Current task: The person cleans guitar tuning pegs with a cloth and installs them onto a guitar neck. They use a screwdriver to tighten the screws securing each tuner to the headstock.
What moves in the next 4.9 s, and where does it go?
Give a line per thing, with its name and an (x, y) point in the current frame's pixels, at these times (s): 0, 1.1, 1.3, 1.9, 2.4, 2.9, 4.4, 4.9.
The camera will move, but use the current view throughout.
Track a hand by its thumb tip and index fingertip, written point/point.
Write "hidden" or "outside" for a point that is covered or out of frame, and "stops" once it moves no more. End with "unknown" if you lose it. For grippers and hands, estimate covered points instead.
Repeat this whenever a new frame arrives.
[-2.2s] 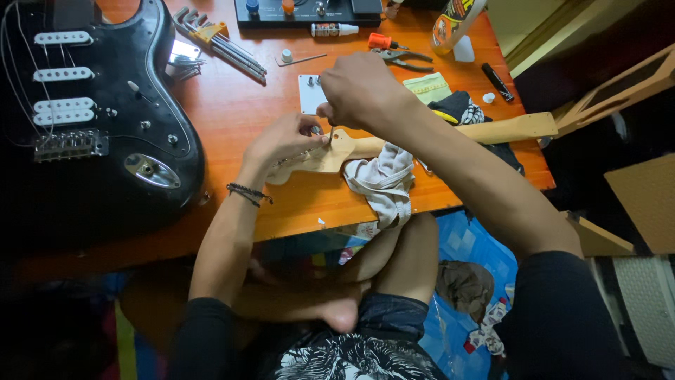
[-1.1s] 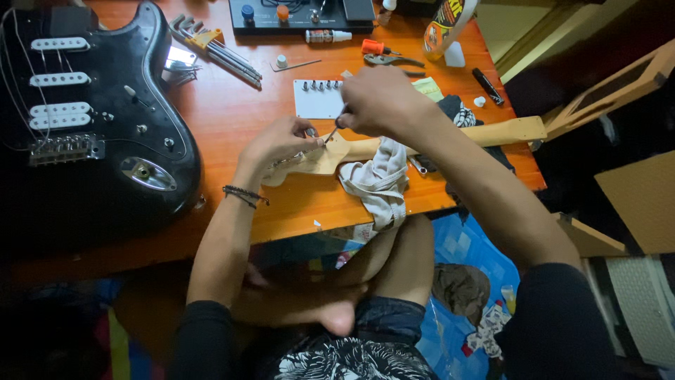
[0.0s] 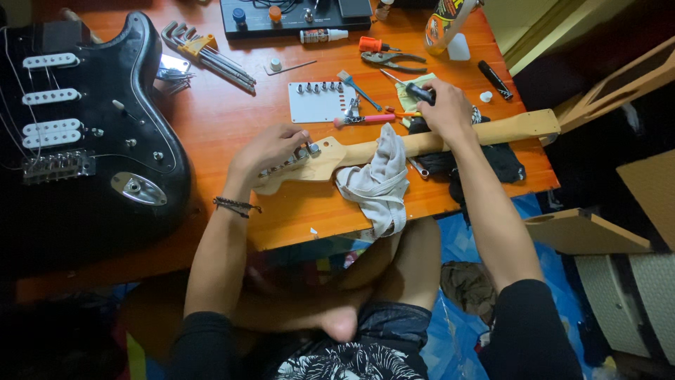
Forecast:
chrome tuning peg: (352, 109) (353, 110) (352, 98) (330, 109) (320, 110) (322, 115) (301, 107) (304, 107)
left hand: (306, 132)/(310, 145) (304, 128)/(307, 141) (308, 124)/(308, 130) (321, 114)/(325, 87) (322, 113)/(324, 104) (321, 115)/(327, 108) (292, 101)/(302, 100) (299, 101)/(307, 98)
right hand: (419, 104)/(422, 88) (355, 96)/(353, 94) (355, 89)/(354, 91) (334, 100)/(332, 102) (331, 103)/(325, 103) (332, 120)/(331, 123) (328, 110)/(329, 115) (324, 114)/(325, 112)

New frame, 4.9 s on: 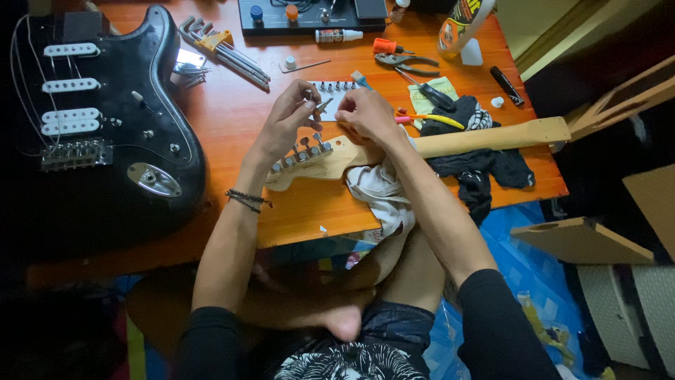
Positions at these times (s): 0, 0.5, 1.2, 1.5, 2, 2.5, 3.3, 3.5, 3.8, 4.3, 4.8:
white cleaning cloth: (379, 191) (379, 191) (361, 168) (361, 184) (365, 185) (367, 191) (358, 193) (361, 196) (357, 218) (362, 243) (373, 243)
chrome tuning peg: (320, 107) (318, 101) (348, 128) (345, 138) (359, 130) (357, 139) (363, 133) (370, 140) (359, 168) (362, 199) (364, 208)
left hand: (314, 100)/(322, 97) (310, 98)/(319, 92) (343, 125)/(345, 115) (344, 131)/(349, 124) (358, 140)/(366, 111) (357, 143)/(373, 125) (364, 145)/(370, 109) (367, 152)/(366, 105) (360, 185)/(359, 155) (360, 214)/(362, 194) (364, 222)/(367, 206)
right hand: (336, 114)/(337, 113) (405, 120)/(410, 120) (367, 124)/(364, 118) (349, 144)/(351, 136) (364, 134)/(362, 129) (358, 143)/(348, 130) (368, 142)/(367, 134) (372, 150)/(375, 143) (360, 177)/(368, 166) (359, 221)/(361, 210) (398, 208)/(398, 202)

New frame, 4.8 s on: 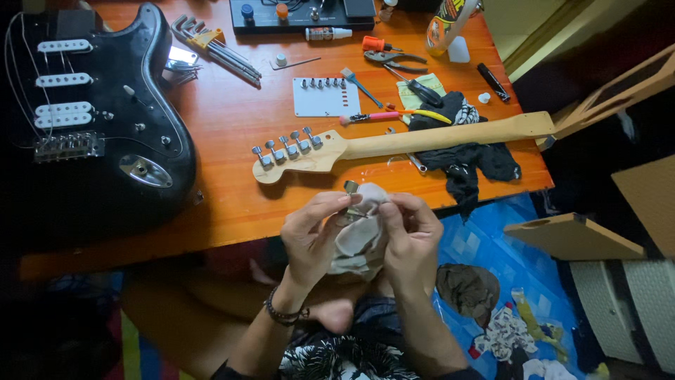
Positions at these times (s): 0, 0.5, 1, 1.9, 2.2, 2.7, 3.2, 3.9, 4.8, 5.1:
white cleaning cloth: (360, 233) (357, 231) (356, 239) (354, 244) (357, 248) (350, 207) (320, 133) (319, 135) (313, 141) (311, 141)
chrome tuning peg: (350, 199) (349, 229) (348, 245) (343, 241) (348, 238) (330, 154) (302, 80) (310, 96) (297, 87) (303, 107)
left hand: (351, 213)/(354, 198) (343, 232)/(353, 213) (338, 246)/(324, 240) (344, 245)/(329, 247) (346, 242)/(330, 244) (331, 165)/(320, 156) (302, 90)/(303, 74) (311, 100)/(314, 90) (298, 95)/(311, 102) (311, 109)/(301, 106)
right hand: (385, 201)/(385, 196) (361, 212)/(351, 205) (370, 236)/(353, 238) (363, 243)/(350, 246) (365, 231)/(354, 232) (345, 153)/(338, 149) (321, 62)/(317, 57) (317, 91)/(311, 88) (322, 77)/(311, 82) (304, 94)/(301, 88)

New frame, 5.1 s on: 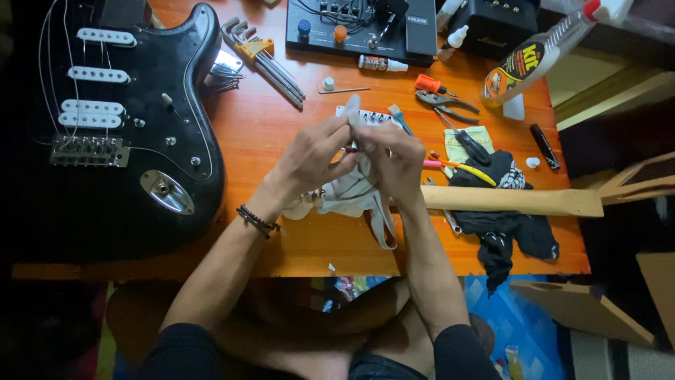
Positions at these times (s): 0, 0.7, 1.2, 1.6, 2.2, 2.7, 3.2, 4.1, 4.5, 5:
chrome tuning peg: (351, 147) (345, 150) (347, 154) (353, 154) (352, 157) (352, 154) (355, 151) (361, 128) (345, 131) (349, 139)
left hand: (359, 151)/(349, 145) (358, 145)/(339, 140) (363, 151)/(343, 145) (365, 155)/(346, 149) (360, 152)/(345, 152) (363, 156)/(344, 153) (362, 161)/(347, 151) (370, 145)/(360, 129) (346, 139)/(353, 135) (348, 148)/(350, 143)
right hand: (359, 137)/(357, 132) (352, 143)/(351, 143) (350, 149)/(350, 148) (359, 146)/(358, 145) (362, 147)/(359, 153) (383, 124)/(381, 128) (361, 145)/(360, 136) (366, 138)/(372, 135) (386, 128)/(384, 121) (355, 141)/(355, 137)

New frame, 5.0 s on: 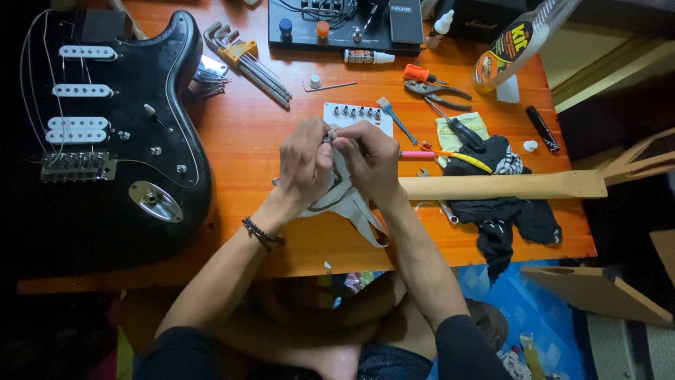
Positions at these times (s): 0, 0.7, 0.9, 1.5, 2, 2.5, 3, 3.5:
white cleaning cloth: (342, 194) (342, 199) (343, 198) (345, 198) (345, 203) (346, 199) (338, 193) (332, 206)
chrome tuning peg: (330, 136) (331, 144) (333, 144) (334, 137) (336, 131) (337, 137) (339, 149) (329, 139)
left hand: (328, 145)/(333, 140) (330, 151)/(330, 142) (336, 152)/(331, 144) (329, 139)/(335, 142) (334, 141)/(333, 126) (339, 146)/(342, 139) (332, 155)/(336, 143) (327, 153)/(331, 136)
right hand: (334, 138)/(334, 134) (338, 141)/(331, 150) (343, 136)/(342, 159) (343, 135)/(343, 154) (350, 127)/(350, 155) (347, 148)/(344, 146) (365, 125)/(359, 128) (332, 142)/(335, 133)

